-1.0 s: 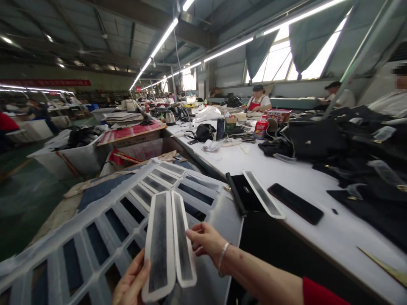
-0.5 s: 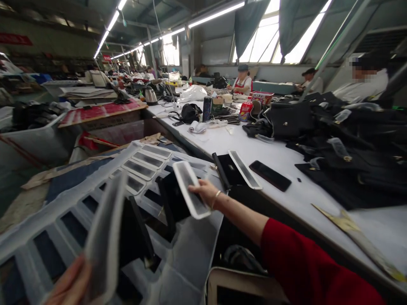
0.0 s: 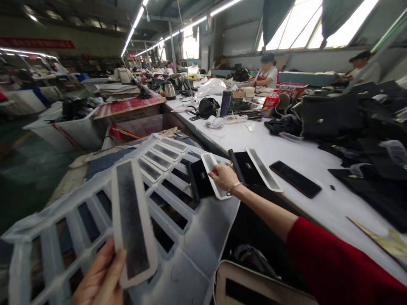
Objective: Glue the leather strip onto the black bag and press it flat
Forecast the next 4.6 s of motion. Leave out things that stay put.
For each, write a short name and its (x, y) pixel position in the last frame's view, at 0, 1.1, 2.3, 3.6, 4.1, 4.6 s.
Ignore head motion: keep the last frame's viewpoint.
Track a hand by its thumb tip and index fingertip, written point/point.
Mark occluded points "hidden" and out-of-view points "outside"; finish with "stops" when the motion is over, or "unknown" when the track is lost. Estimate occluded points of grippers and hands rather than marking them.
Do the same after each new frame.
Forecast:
white-edged leather strip with black pocket: (132, 220) (343, 242) outside outside outside outside
black bag with cream-edged base: (262, 288) (262, 288) (262, 288) outside outside outside
left hand: (126, 246)/(117, 235) outside outside/(223, 266) (209, 269)/(224, 258) (210, 269)/(223, 259) (211, 273)/(222, 261)
right hand: (205, 174)/(207, 176) (354, 288)/(334, 213) outside/(347, 295) outside/(245, 293) outside/(220, 289) outside

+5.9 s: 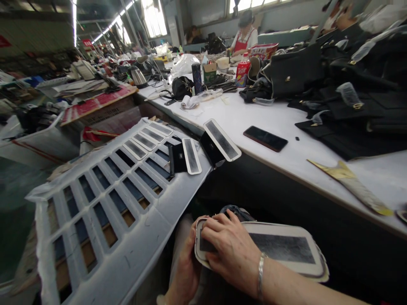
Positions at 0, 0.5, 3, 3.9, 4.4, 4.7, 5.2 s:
white-edged leather strip with black pocket: (259, 247) (261, 247) (254, 237) (265, 242) (258, 239) (254, 239) (251, 238)
black bag with cream-edged base: (254, 271) (255, 270) (256, 242) (267, 248) (261, 248) (256, 248) (255, 248)
left hand: (194, 229)/(204, 219) (196, 229)/(204, 219) (323, 280)/(323, 249) (327, 274)/(326, 254) (312, 255)/(312, 259) (305, 259)/(314, 261) (299, 262)/(320, 268)
right hand: (209, 254)/(202, 244) (210, 255)/(198, 243) (287, 220)/(279, 231) unknown

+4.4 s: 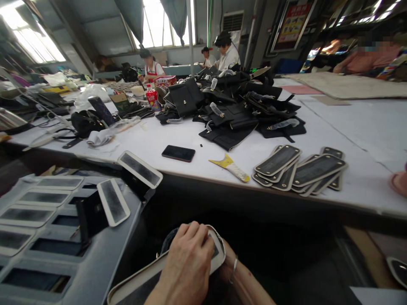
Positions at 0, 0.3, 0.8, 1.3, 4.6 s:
white-edged leather strip with black pocket: (169, 271) (167, 273) (164, 274) (172, 279) (171, 272)
black bag with cream-edged base: (172, 280) (169, 283) (169, 284) (181, 287) (162, 269)
left hand: (210, 250)/(213, 253) (207, 258)/(215, 253) (203, 265)/(218, 257) (194, 239)/(206, 240) (191, 250)/(199, 234)

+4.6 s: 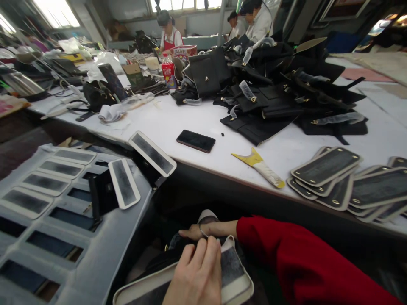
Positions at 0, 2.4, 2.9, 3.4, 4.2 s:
white-edged leather strip with black pocket: (186, 285) (177, 297) outside outside outside
black bag with cream-edged base: (172, 267) outside outside outside (175, 296)
left hand: (210, 262)/(219, 242) (160, 245)/(163, 253) unknown
right hand: (180, 228)/(184, 228) (115, 296)/(130, 297) outside/(121, 294) (136, 294)/(137, 269) (182, 274)/(177, 256)

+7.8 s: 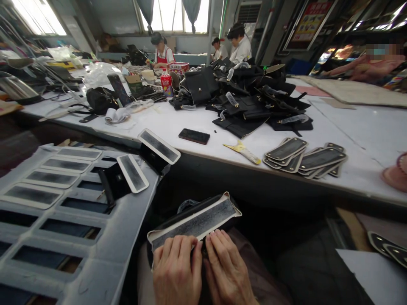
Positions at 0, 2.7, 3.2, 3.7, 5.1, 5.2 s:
white-edged leather strip with black pocket: (194, 225) (206, 219) (207, 217) (215, 208) (212, 217) (213, 217)
black bag with cream-edged base: (194, 237) (208, 224) (207, 221) (209, 204) (206, 216) (206, 215)
yellow scraper with taped handle: (244, 152) (244, 152) (244, 152) (244, 152) (249, 234) (248, 234)
left hand: (195, 244)/(196, 247) (246, 172)/(247, 198) (256, 189)/(241, 221) (252, 188)/(235, 221) (239, 216)/(249, 211) (239, 216)/(249, 210)

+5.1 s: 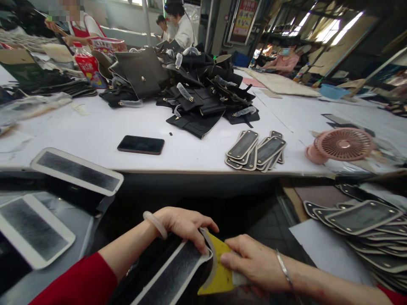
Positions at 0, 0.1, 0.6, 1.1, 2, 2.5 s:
white-edged leather strip with black pocket: (175, 273) (175, 272) (177, 270) (179, 269) (175, 270) (154, 291)
black bag with cream-edged base: (165, 275) (165, 275) (166, 271) (169, 269) (165, 269) (147, 289)
yellow scraper with taped handle: (223, 269) (222, 269) (220, 271) (218, 272) (209, 273) (192, 277)
left hand: (208, 263)/(219, 232) (208, 264)/(219, 231) (206, 262)/(219, 230) (203, 259)/(218, 228) (201, 255)/(217, 223) (205, 229)/(207, 219)
right hand: (224, 259)/(228, 271) (223, 259)/(227, 271) (217, 260)/(221, 272) (211, 261)/(219, 278) (199, 255)/(209, 277) (190, 257)/(191, 302)

